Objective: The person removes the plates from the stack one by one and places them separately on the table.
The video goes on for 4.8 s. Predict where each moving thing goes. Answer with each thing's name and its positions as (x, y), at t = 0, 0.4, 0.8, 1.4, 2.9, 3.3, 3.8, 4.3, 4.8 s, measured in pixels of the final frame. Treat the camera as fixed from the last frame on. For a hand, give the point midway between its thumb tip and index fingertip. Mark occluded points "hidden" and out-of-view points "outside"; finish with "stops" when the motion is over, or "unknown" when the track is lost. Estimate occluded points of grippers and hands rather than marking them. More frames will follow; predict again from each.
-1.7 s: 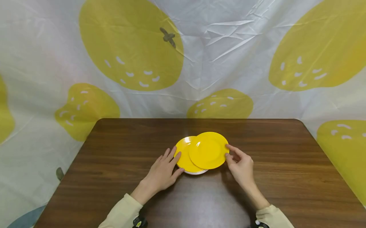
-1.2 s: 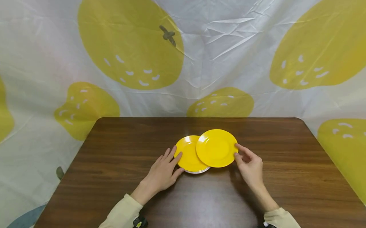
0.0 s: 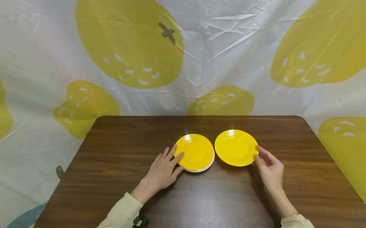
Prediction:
yellow plate: (236, 148) (237, 153) stops
yellow plate: (194, 152) (194, 152) (194, 152) (194, 152) (194, 152) (194, 152) (196, 152) (197, 153) (202, 151)
right hand: (253, 149) (254, 152) (254, 155) (255, 155) (220, 151) (215, 152) (215, 152) (214, 152) (220, 151)

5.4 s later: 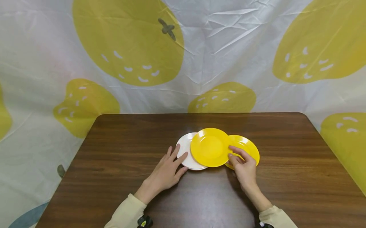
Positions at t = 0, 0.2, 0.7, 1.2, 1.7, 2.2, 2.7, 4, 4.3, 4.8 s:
yellow plate: (210, 147) (214, 147) (220, 147) (228, 148) (239, 149) (247, 150) (255, 151) (273, 151) (276, 151) (283, 154)
right hand: (228, 149) (231, 149) (238, 150) (245, 152) (254, 154) (261, 155) (269, 156) (284, 158) (287, 158) (294, 160)

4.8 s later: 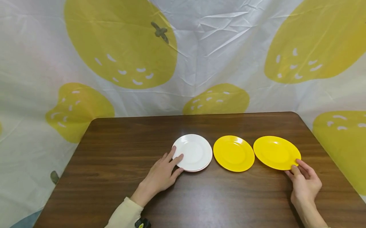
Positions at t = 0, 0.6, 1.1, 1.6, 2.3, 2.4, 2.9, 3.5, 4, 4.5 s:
right hand: (288, 158) (291, 160) (291, 158) (279, 152) (259, 149) (256, 149) (251, 148) (244, 149) (235, 148) (227, 148)

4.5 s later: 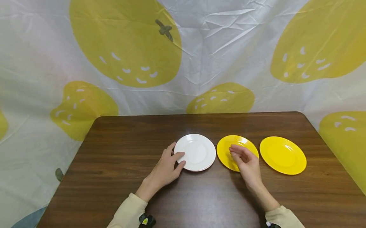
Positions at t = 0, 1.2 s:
left hand: (187, 156) (180, 149)
right hand: (231, 148) (214, 153)

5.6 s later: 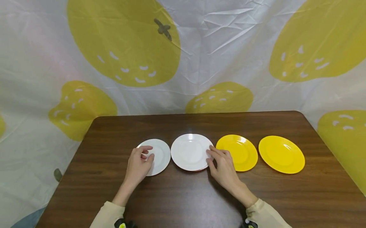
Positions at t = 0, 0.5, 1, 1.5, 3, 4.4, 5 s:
white plate: (191, 152) (189, 153) (186, 153) (179, 150) (147, 143) (118, 150) (108, 155)
left hand: (157, 150) (173, 148) (172, 148) (164, 147) (135, 145) (109, 156) (98, 161)

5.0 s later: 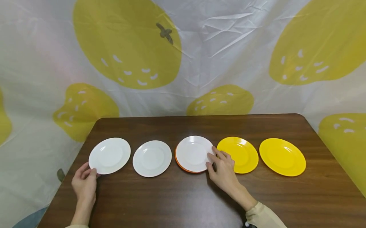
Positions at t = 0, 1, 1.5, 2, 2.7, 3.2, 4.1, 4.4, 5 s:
white plate: (195, 154) (195, 154) (194, 153) (192, 153) (190, 155) (190, 154) (181, 158) (174, 158) (154, 157)
left hand: (100, 162) (98, 166) (108, 160) (132, 157) (171, 156) (176, 155) (166, 154) (158, 155) (139, 156)

